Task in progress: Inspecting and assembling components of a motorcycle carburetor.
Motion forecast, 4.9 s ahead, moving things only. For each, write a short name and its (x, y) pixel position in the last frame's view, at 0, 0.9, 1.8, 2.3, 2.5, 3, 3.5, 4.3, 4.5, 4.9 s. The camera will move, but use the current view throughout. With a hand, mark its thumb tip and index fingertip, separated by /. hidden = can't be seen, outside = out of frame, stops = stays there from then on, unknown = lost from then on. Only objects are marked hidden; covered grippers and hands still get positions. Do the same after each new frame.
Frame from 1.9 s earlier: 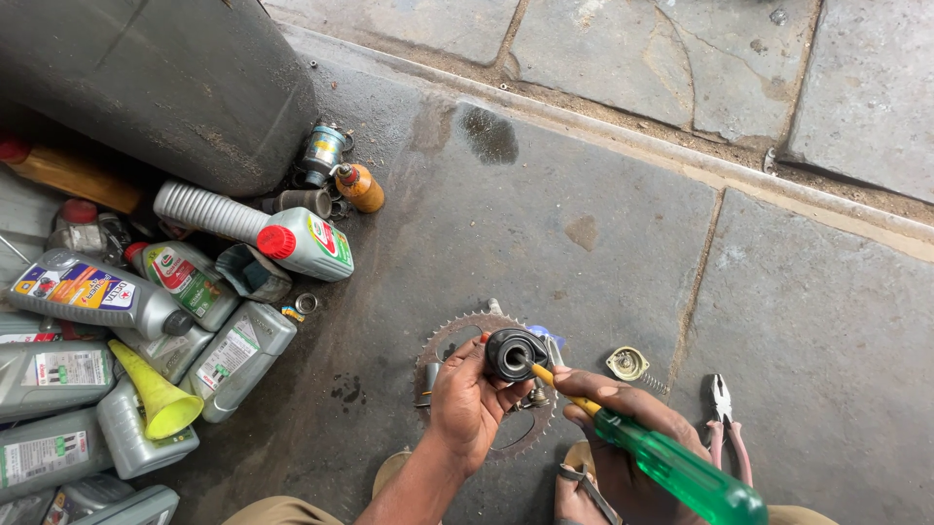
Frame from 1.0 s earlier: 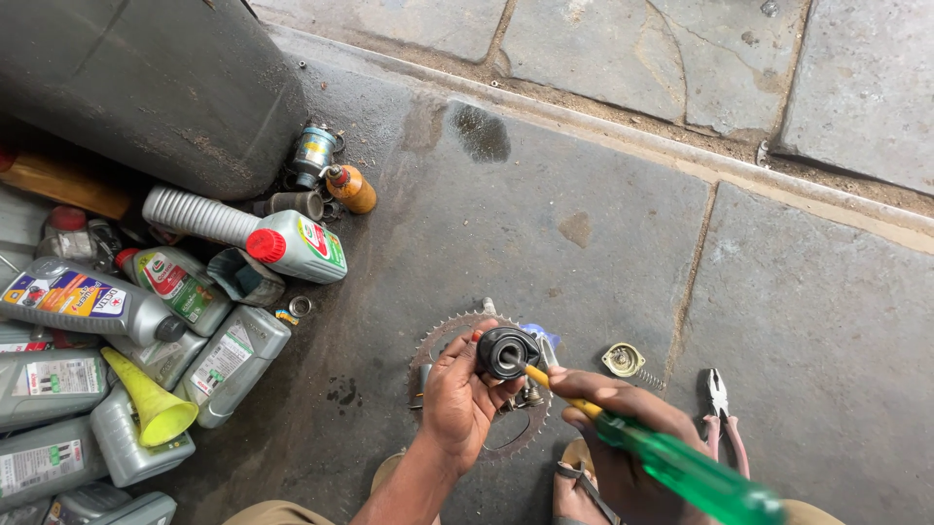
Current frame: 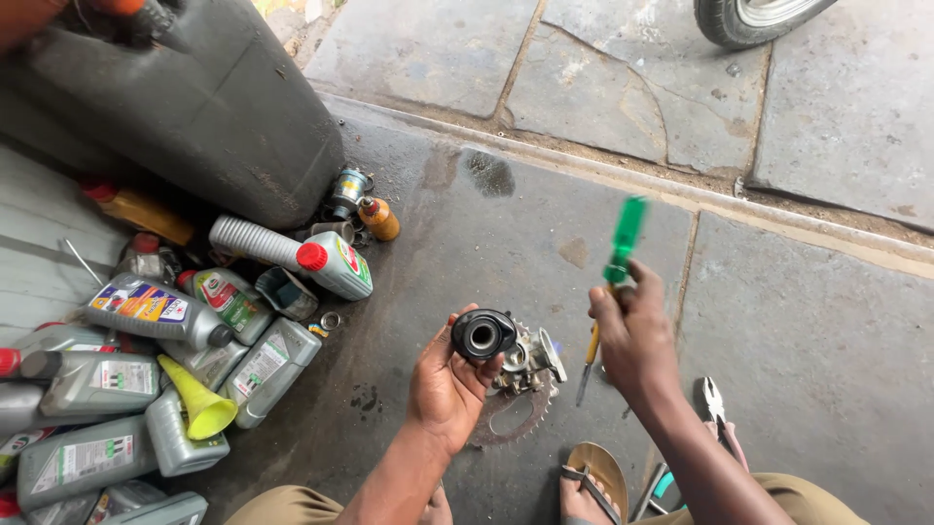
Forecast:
black carburetor slide with rubber diaphragm: (482, 334) (430, 381) (429, 336) (404, 367) (434, 378) (436, 380) (433, 382) (429, 387) stops
green-handled screwdriver with yellow shaft: (610, 292) (497, 387) stops
thin metal jet needle: hidden hidden (472, 357) (482, 359) (489, 360) (490, 365) (492, 372) (450, 348) (453, 349) (462, 357)
small orange plastic needle retainer: hidden hidden (493, 372) (501, 373) (506, 374) (507, 380) (503, 386) (490, 354) (490, 360) (499, 348)
left hand: (446, 320)/(474, 309) (370, 374)/(402, 334) (389, 332)/(412, 310) (378, 326)/(398, 329) (440, 343)/(441, 329) (472, 371)/(471, 348) (474, 381)/(468, 368) (437, 356)/(443, 357) (438, 357)/(443, 358) (443, 362)/(447, 361)
right hand: (599, 291)/(621, 268) (569, 302)/(563, 290) (508, 321)/(467, 329) (519, 318)/(471, 327) (523, 321)/(475, 330) (522, 328)/(476, 333) (515, 331)/(469, 339) (514, 338)/(475, 329) (509, 354)/(472, 336) (517, 339)/(491, 337)

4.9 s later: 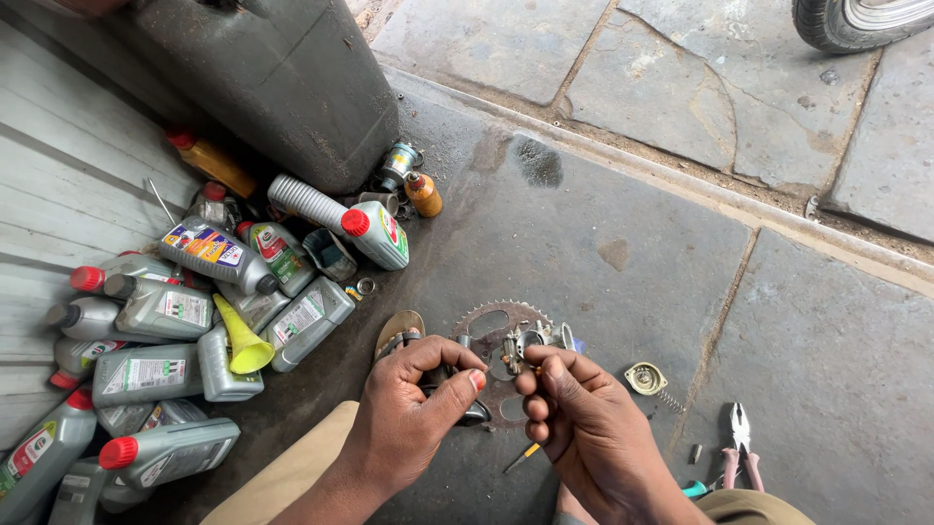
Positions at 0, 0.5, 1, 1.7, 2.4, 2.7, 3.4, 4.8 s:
black carburetor slide with rubber diaphragm: (461, 407) (462, 407) (462, 408) (447, 398) (435, 401) (438, 403) (442, 409) (422, 378)
thin metal jet needle: (496, 376) (489, 372) (492, 373) (493, 376) (499, 378) (499, 378) (502, 382) (480, 357)
small orange plastic needle retainer: (536, 370) (545, 365) (548, 364) (542, 368) (533, 371) (525, 375) (528, 373) (535, 341)
left hand: (476, 379)/(480, 378) (476, 378)/(476, 381) (477, 382)/(477, 379) (475, 382)/(474, 381) (473, 391)/(472, 382) (472, 394)/(472, 382) (479, 394)/(477, 383) (458, 368)/(458, 360)
right hand: (557, 365)/(529, 357) (570, 370)/(525, 340) (568, 362)/(531, 344) (563, 360)/(540, 353) (553, 380)/(531, 360) (540, 390)/(530, 363) (547, 367)/(520, 365) (558, 343)/(537, 327)

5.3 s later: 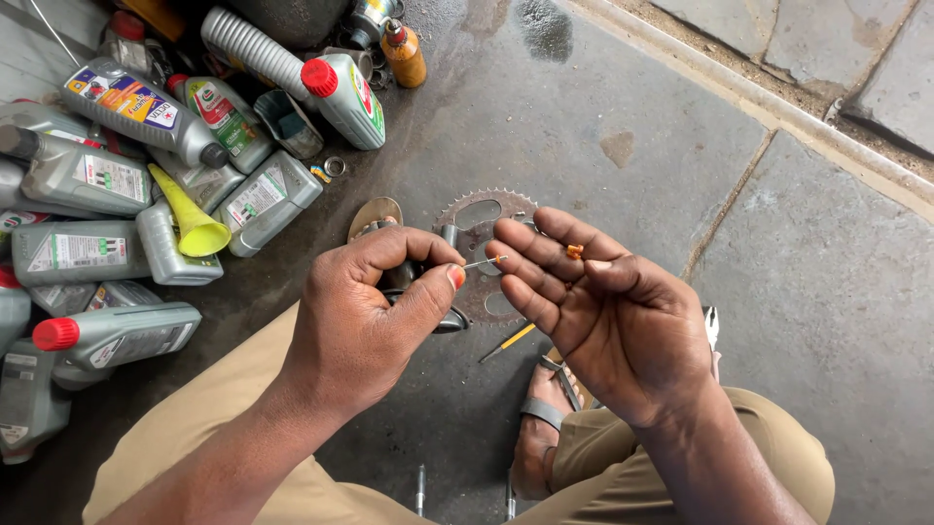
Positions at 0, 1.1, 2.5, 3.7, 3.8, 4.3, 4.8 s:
black carburetor slide with rubber diaphragm: (420, 299) (415, 301) (370, 295) (438, 334) (440, 334) (442, 337) (454, 351)
thin metal jet needle: (482, 262) (455, 241) hidden (519, 316) (519, 316) (519, 322) (523, 326)
left hand: (452, 275)/(453, 272) (431, 262)/(439, 261) (391, 251)/(405, 253) (482, 325)/(484, 311) (484, 325)/(482, 310) (485, 331)/(484, 318) (508, 342)/(518, 320)
right hand: (598, 252)/(536, 216) (568, 277)/(544, 277) (500, 402)/(507, 393) (551, 330)/(561, 315) (549, 328)/(559, 316) (551, 340)/(559, 320) (545, 344)/(552, 321)

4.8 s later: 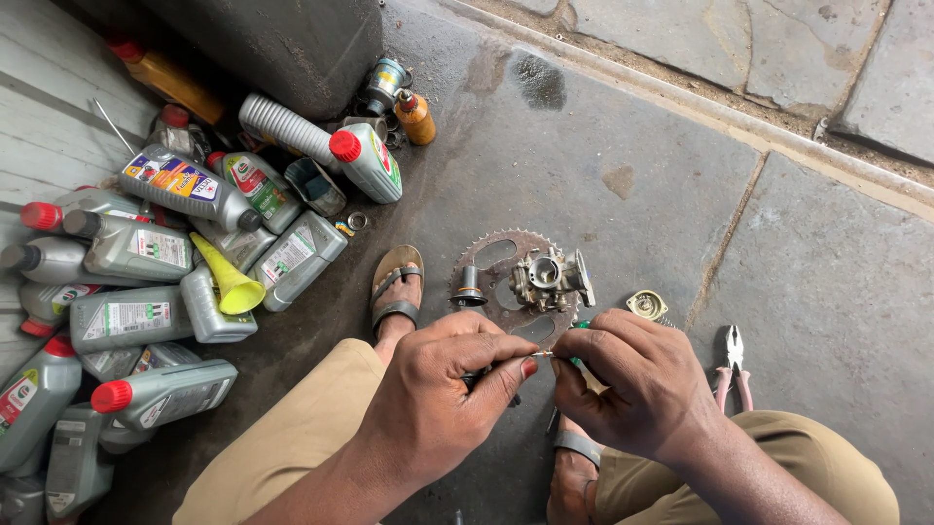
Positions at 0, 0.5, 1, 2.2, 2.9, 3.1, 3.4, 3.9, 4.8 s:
black carburetor slide with rubber diaphragm: (479, 382) (479, 375) (504, 392) (495, 380) (503, 391) (504, 387) (508, 383) (504, 382) (493, 378)
thin metal jet needle: (537, 354) (518, 357) (535, 348) (520, 331) (529, 341) (530, 338) (527, 343) (525, 338) (515, 327)
left hand: (526, 369)/(532, 350) (528, 368)/(532, 349) (525, 349)/(535, 354) (508, 328)/(520, 336) (522, 343)/(533, 350) (520, 340)/(531, 345) (527, 345)/(535, 347) (524, 344)/(532, 346) (504, 330)/(518, 332)
right hand: (559, 369)/(563, 348) (558, 376)/(557, 353) (559, 366)/(554, 352) (584, 318)/(547, 289) (611, 284)/(578, 305) (607, 287)/(576, 306) (592, 298)/(558, 316) (564, 304)/(543, 313) (550, 296)/(532, 304)

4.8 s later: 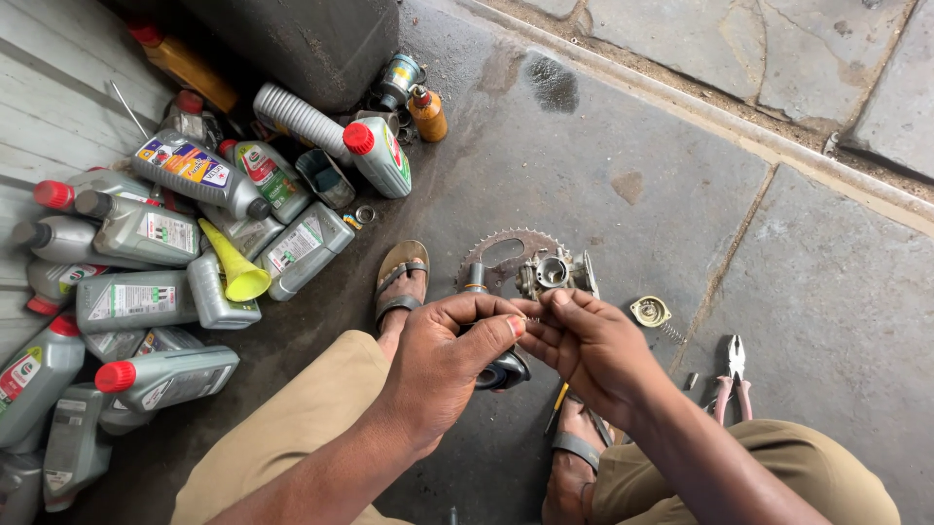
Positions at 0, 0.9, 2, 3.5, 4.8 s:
right hand: (560, 292)/(541, 299) (582, 295)/(549, 286) (576, 308)/(560, 301) (548, 345)/(537, 319) (603, 303)/(579, 275)

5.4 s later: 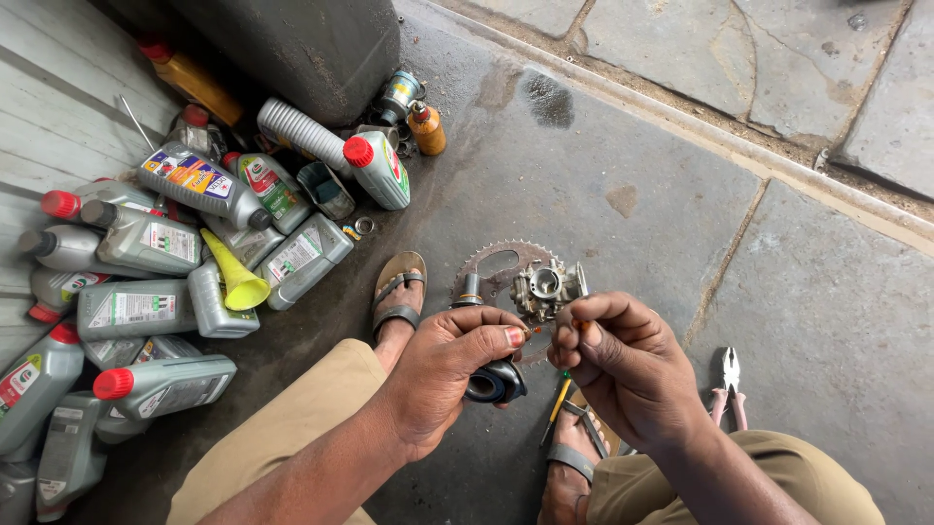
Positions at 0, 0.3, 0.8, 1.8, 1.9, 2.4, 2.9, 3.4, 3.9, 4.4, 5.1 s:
black carburetor slide with rubber diaphragm: (493, 381) (491, 380) (496, 382) (500, 385) (500, 385) (502, 374) (487, 357) stops
thin metal jet needle: (530, 331) (527, 331) (530, 333) (529, 337) (529, 337) (528, 338) (514, 337) (514, 338) (513, 338) (510, 337) (503, 337)
small orange plastic needle retainer: (584, 327) (581, 338) (555, 337) (550, 336) (549, 336) (551, 334) (554, 334) (552, 335) (559, 332) stops
left hand: (512, 330)/(523, 333) (510, 331)/(524, 333) (516, 334)/(527, 337) (519, 336)/(532, 338) (520, 338)/(533, 339) (530, 346)/(535, 340) (529, 346)/(527, 343) (528, 346)/(525, 341) (527, 348)/(524, 342) (524, 348)/(519, 342) (518, 344)/(514, 342)
right hand: (594, 329)/(580, 313) (598, 340)/(584, 327) (569, 353)/(585, 300) (563, 350)/(578, 302) (561, 349)/(577, 304) (559, 351)/(562, 320) (567, 347)/(562, 330) (564, 352)/(558, 336) (585, 335)/(570, 315) stops

